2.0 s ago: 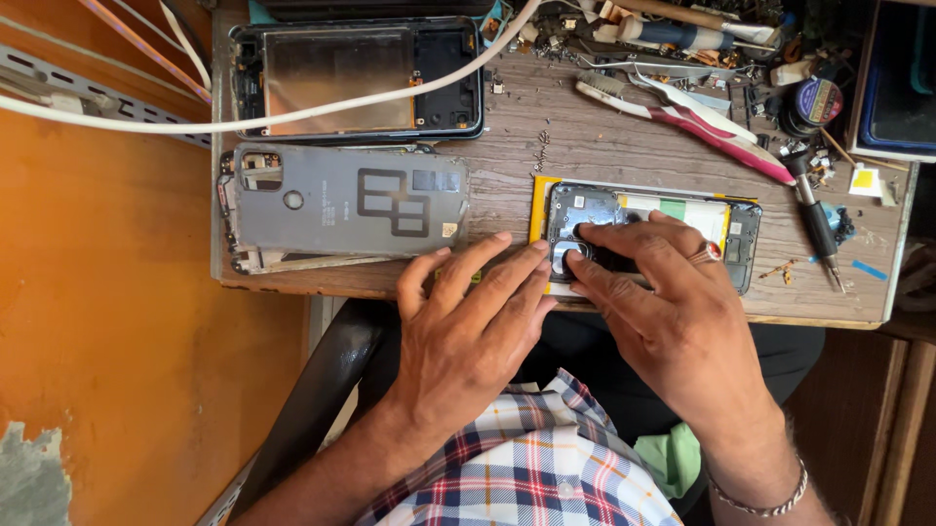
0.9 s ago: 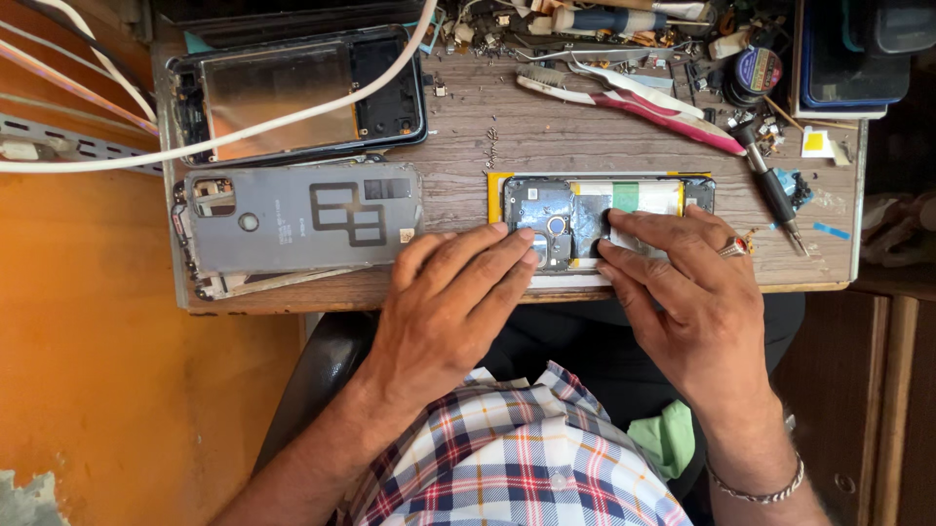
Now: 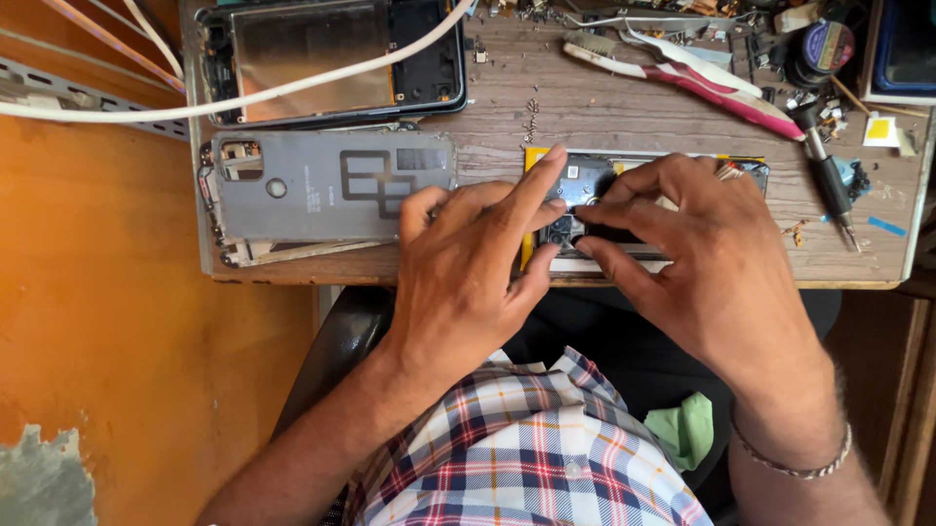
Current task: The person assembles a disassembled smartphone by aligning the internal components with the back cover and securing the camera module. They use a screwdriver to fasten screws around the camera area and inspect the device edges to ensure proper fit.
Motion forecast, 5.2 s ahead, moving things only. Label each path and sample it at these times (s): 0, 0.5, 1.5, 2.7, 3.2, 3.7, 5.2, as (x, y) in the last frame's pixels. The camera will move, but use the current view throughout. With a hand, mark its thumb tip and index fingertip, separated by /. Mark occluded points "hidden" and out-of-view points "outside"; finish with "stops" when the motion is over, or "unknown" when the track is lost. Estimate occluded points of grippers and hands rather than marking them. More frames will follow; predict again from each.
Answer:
left hand: (552, 248)/(549, 156) (552, 251)/(555, 164) (553, 264)/(563, 180) (543, 252)/(559, 180) (544, 245)/(563, 194) (550, 259)/(563, 229) (546, 274)/(565, 241)
right hand: (589, 254)/(588, 206) (587, 253)/(589, 202) (587, 266)/(587, 209) (586, 236)/(585, 207) (587, 239)/(579, 204) (605, 246)/(589, 228) (536, 114)/(541, 100)

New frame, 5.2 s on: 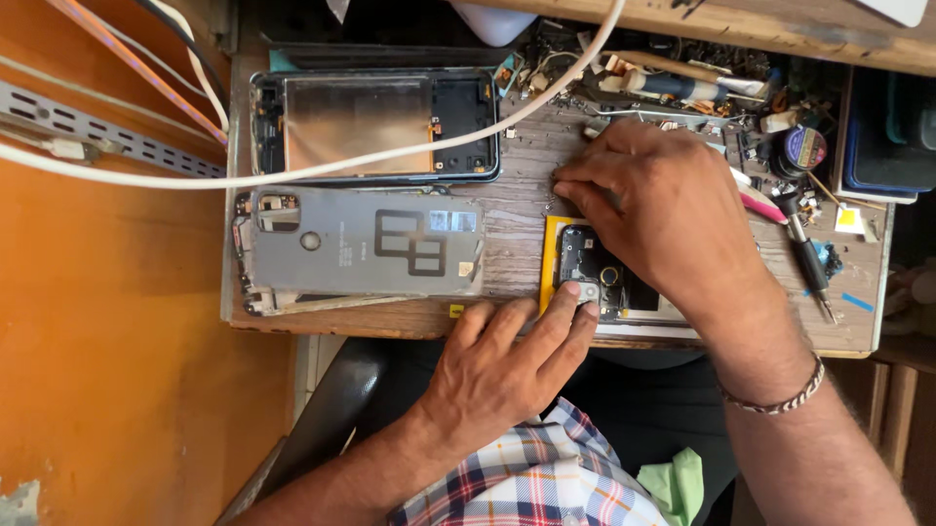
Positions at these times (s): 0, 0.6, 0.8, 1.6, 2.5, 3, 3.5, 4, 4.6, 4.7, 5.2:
right hand: (566, 191)/(571, 178) (577, 185)/(595, 179) (599, 179)/(605, 167) (582, 172)/(598, 168) (629, 325)/(629, 305) (634, 325)/(624, 309) (650, 329)/(627, 306) (584, 190)/(585, 175) (573, 188)/(578, 177) (581, 178)/(582, 164) (555, 170)/(564, 165)

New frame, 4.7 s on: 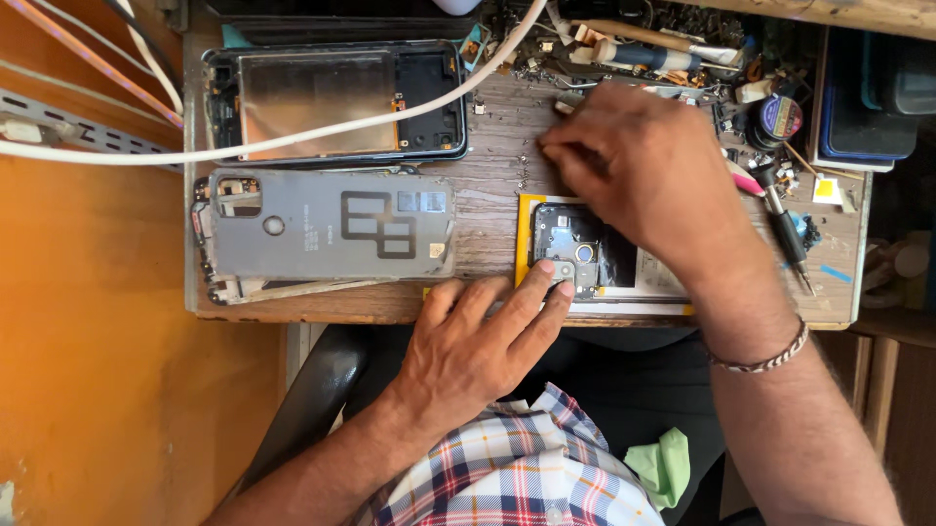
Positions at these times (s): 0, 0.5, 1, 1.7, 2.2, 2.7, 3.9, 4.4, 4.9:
right hand: (556, 155)/(556, 140) (528, 147)/(538, 141) (538, 162)/(523, 150) (603, 160)/(612, 158) (616, 259)/(620, 247) (639, 232)/(649, 229) (611, 227)/(599, 203) (628, 230)/(609, 214) (623, 243)/(598, 215)

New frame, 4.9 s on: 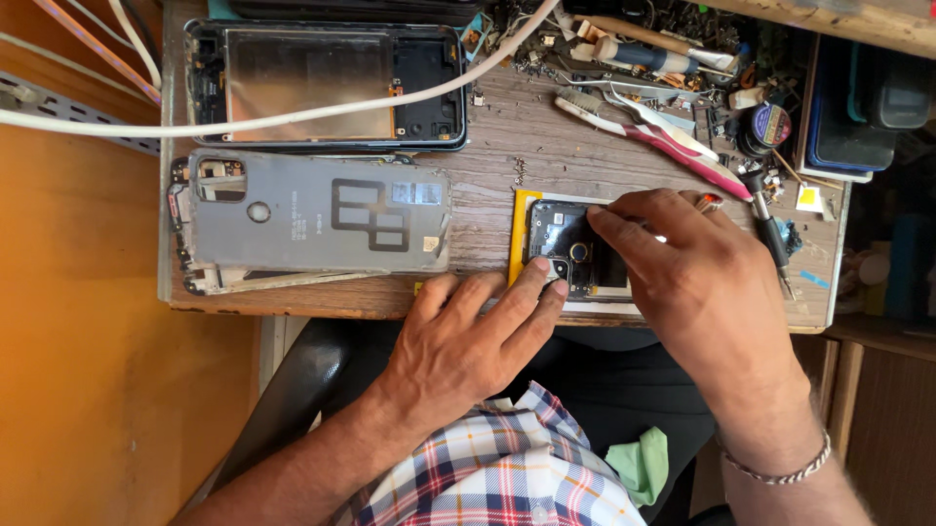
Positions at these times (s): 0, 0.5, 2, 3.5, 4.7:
black precision screwdriver: (769, 234) (769, 234) (727, 280) (677, 233) (600, 189)
small camera lens cover: (556, 269) (557, 269) (560, 264) (559, 249) (523, 210)
left hand: (524, 318)/(553, 286) (520, 320)/(557, 283) (533, 312)/(564, 280) (522, 299)/(561, 263) (500, 260)/(528, 219)
right hand: (620, 244)/(597, 215) (809, 225)/(830, 210) (687, 284)/(826, 270) (623, 252)/(749, 228) (573, 200)/(628, 166)

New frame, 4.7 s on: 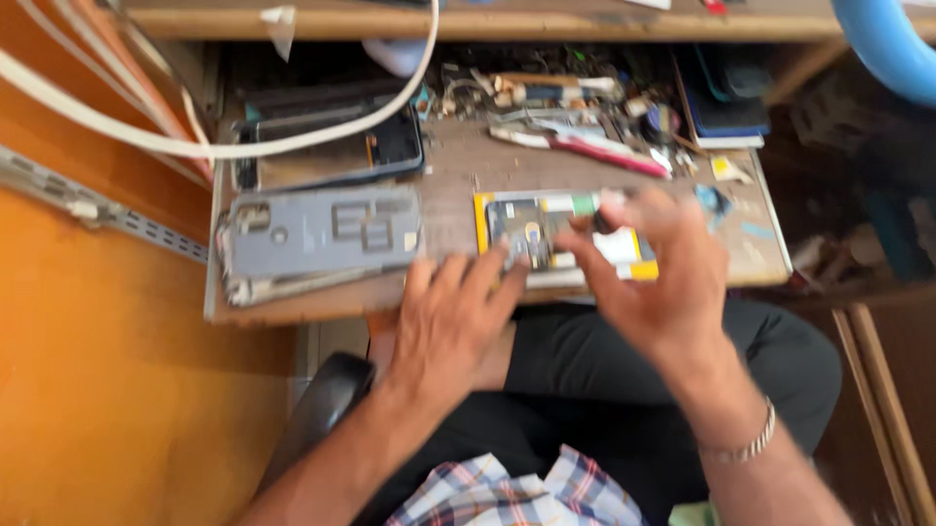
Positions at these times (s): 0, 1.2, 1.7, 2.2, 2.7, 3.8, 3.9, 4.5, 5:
black precision screwdriver: (591, 224) (719, 251) (708, 246) (704, 248) (667, 242) (657, 205) (663, 206) (659, 187) (660, 205)
small camera lens cover: (515, 253) (542, 312) (547, 311) (548, 311) (549, 311) (548, 302) stops
left hand: (498, 306)/(522, 261) (530, 367)/(542, 334) (539, 360)/(548, 334) (538, 361)/(548, 335) (533, 373)/(546, 333) (523, 366)/(529, 324) (522, 366)/(527, 326) (520, 375)/(509, 367) (518, 375)/(503, 378)
right hand: (564, 238)/(614, 201) (709, 270)/(733, 243) (699, 255)/(757, 234) (695, 249)/(793, 232) (641, 262)/(759, 208) (639, 214)/(747, 185) (625, 215)/(749, 187) (641, 191)/(757, 153) (634, 216)/(746, 192)

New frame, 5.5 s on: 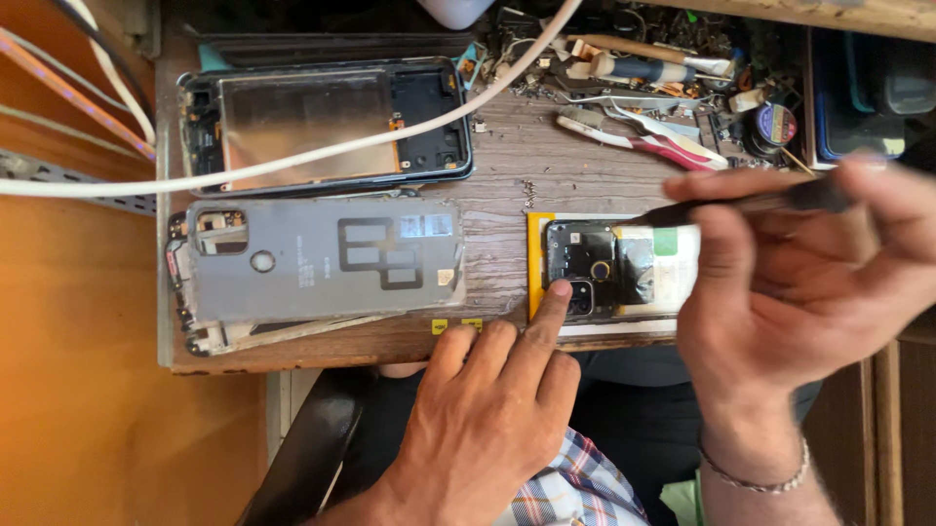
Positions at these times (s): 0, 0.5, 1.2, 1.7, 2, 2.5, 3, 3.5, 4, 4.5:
black precision screwdriver: (739, 206) (593, 165) (571, 145) (639, 261) (639, 263) (639, 267) (730, 254) (719, 253) (722, 251) (760, 266)
right hand: (699, 197)/(799, 145) (550, 167)/(567, 163) (556, 161)/(568, 149) (603, 267)/(620, 255) (590, 281)/(605, 259) (619, 277)/(599, 248) (747, 267)/(856, 212) (737, 259)/(850, 209) (736, 256)/(854, 195) (799, 265)/(927, 213)

